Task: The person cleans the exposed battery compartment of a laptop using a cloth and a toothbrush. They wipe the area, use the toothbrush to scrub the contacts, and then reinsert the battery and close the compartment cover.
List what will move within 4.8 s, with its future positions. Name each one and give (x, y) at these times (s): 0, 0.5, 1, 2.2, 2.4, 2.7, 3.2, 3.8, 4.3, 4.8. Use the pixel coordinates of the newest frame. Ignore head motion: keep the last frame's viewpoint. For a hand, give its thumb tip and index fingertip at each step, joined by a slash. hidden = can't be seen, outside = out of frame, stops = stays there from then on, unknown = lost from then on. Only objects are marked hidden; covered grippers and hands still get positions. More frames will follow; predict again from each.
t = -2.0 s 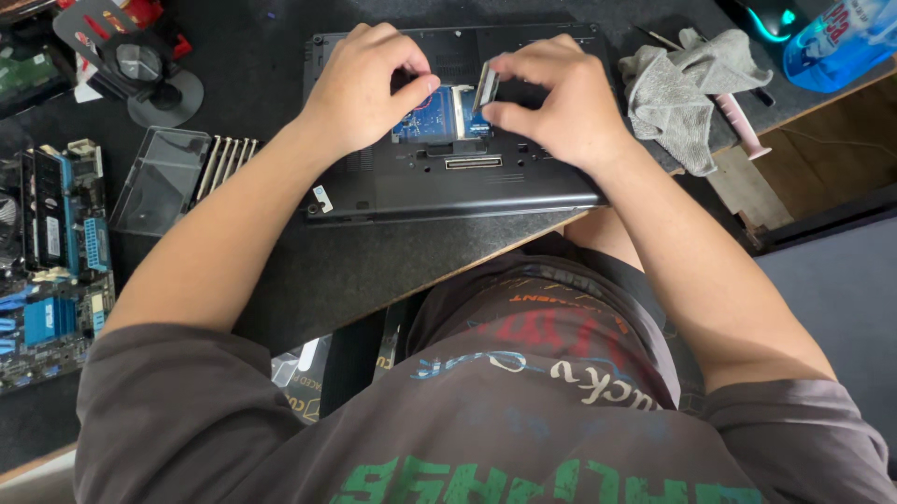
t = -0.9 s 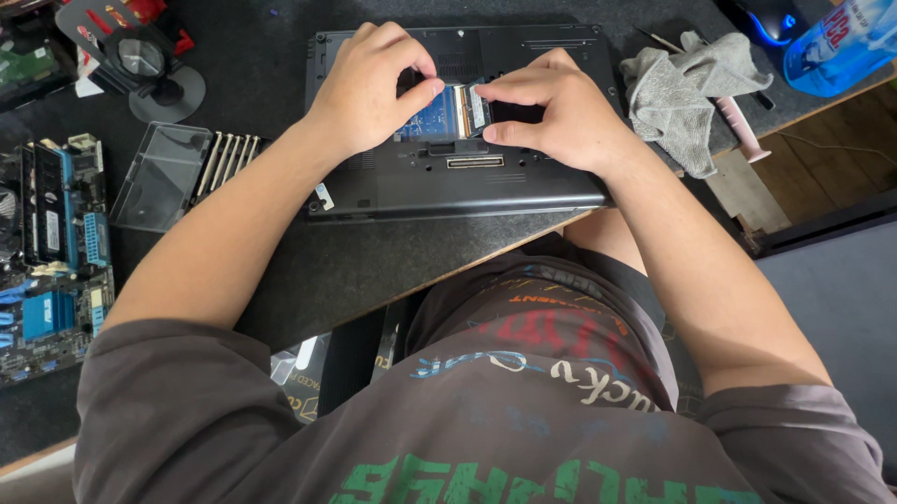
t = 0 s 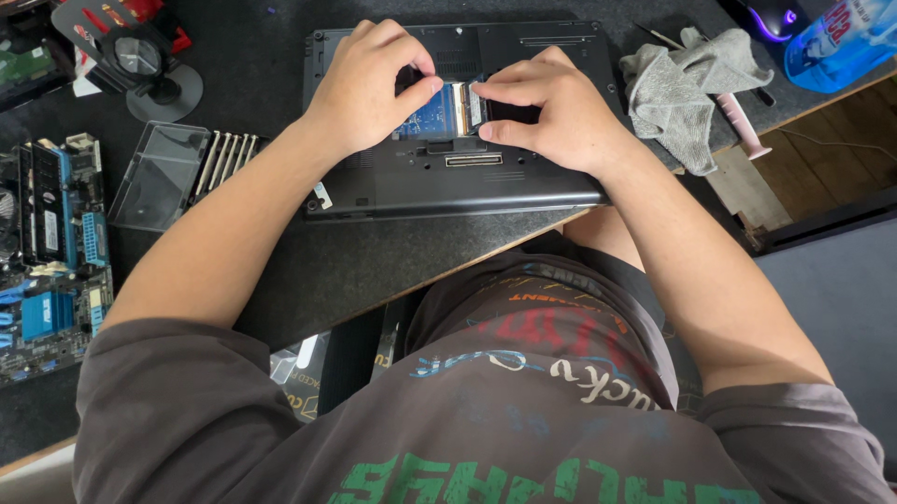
gray cloth: (684, 92) (684, 92) (684, 92) (684, 92) (684, 92) (668, 78) (561, 87) (585, 148) (681, 92) (656, 127)
left hand: (434, 79)/(428, 78) (436, 80)/(428, 78) (456, 104)/(466, 90) (446, 96)/(456, 70) (441, 85)/(445, 61) (460, 93)/(463, 42) (418, 72)/(412, 41) (418, 62)/(413, 39) (368, 22)/outside outside
right hand: (482, 132)/(473, 93) (486, 119)/(469, 99) (484, 129)/(481, 54) (508, 99)/(522, 17) (533, 118)/(546, 54) (641, 104)/(674, 56) (519, 125)/(504, 98) (579, 189)/(565, 185) (644, 113)/(653, 114) outside

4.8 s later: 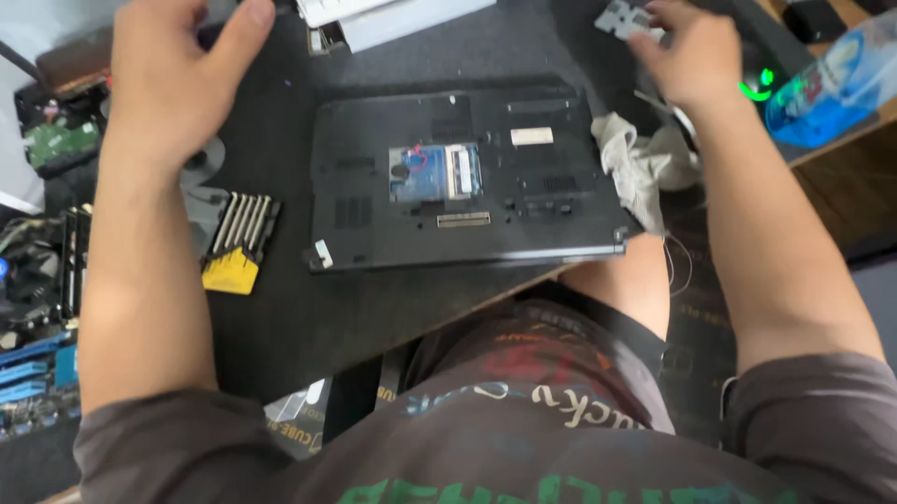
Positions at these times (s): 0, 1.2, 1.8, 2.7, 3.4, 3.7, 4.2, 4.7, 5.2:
black vented compartment cover: (626, 21) (488, 84) (436, 131) (431, 138) (415, 129) (416, 148) (431, 155) (435, 151) (425, 159)
left hand: (256, 9)/(253, 0) (442, 105)/(432, 110) (408, 125)/(417, 121) (434, 132)/(419, 121) (420, 111)/(410, 91) (405, 130)/(402, 113) (421, 140)/(415, 124) (423, 135)/(414, 121) (389, 109)/(389, 102)
right hand: (638, 39)/(650, 12) (519, 128)/(531, 37) (480, 159)/(459, 114) (481, 153)/(445, 59) (452, 177)/(425, 77) (474, 120)/(472, 59) (485, 130)/(480, 92) (452, 186)/(439, 121) (445, 189)/(433, 148)

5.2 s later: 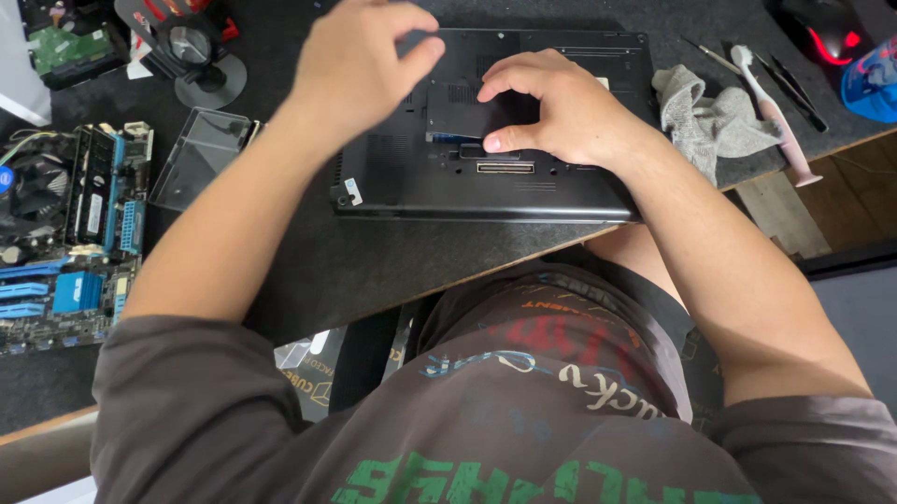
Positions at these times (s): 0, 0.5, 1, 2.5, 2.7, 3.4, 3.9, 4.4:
black vented compartment cover: (474, 111) (468, 112) (496, 115) (478, 146) stops
small silver screwdriver: hidden hidden hidden hidden (501, 52) (465, 89) (462, 90) (441, 78)
black laptop: (499, 126) (499, 126) (499, 126) (499, 126) (510, 136) (517, 148) stops
left hand: (439, 50)/(437, 42) (430, 129)/(445, 105) (501, 202)/(479, 115) (418, 40)/outside (442, 99)/(428, 55) (434, 128)/(415, 68) stops
right hand: (489, 149)/(480, 101) (494, 140)/(478, 118) (587, 210)/(578, 148) outside (478, 69)/(485, 49) (453, 74)/(460, 95) (450, 77)/(457, 97) (424, 110)/(441, 107)

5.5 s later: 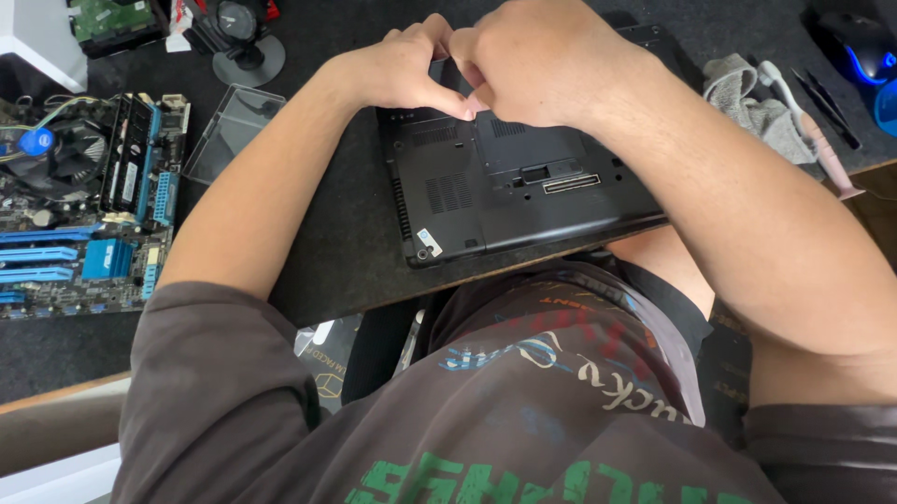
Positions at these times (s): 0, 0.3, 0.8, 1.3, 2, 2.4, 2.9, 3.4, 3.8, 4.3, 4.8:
small silver screwdriver: hidden hidden hidden (535, 42) (636, 62) (579, 89) (622, 83) (544, 131) (509, 154) stops
left hand: (470, 115)/(459, 69) (466, 117)/(454, 60) (466, 116)/(453, 61) (471, 120)/(452, 64) (552, 119)/(503, 30) (564, 119)/(513, 42) (551, 140)/(507, 52) (548, 148)/(506, 62) (533, 123)/(519, 43) (532, 122)/(517, 47) (529, 120)/(518, 53)
right hand: (489, 100)/(490, 90) (491, 105)/(490, 97) (482, 92)/(491, 89) (479, 71)/(526, 63) (595, 78)/(621, 72) (577, 79)/(589, 76) (617, 64)/(633, 64) (535, 129)/(542, 120) (510, 136)/(531, 124) (508, 139)/(531, 135) (509, 126)/(518, 133)

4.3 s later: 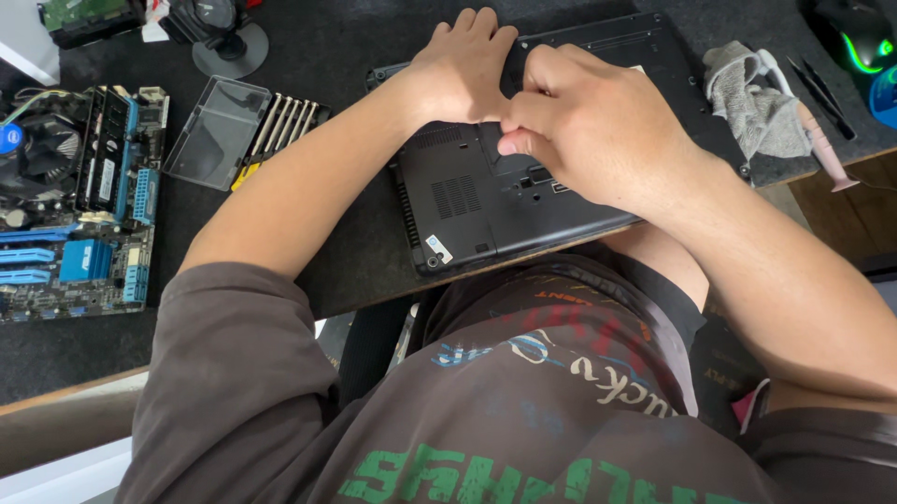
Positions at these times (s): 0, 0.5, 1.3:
right hand: (504, 132)/(528, 128) (504, 118)/(514, 126) (493, 152)/(543, 130)

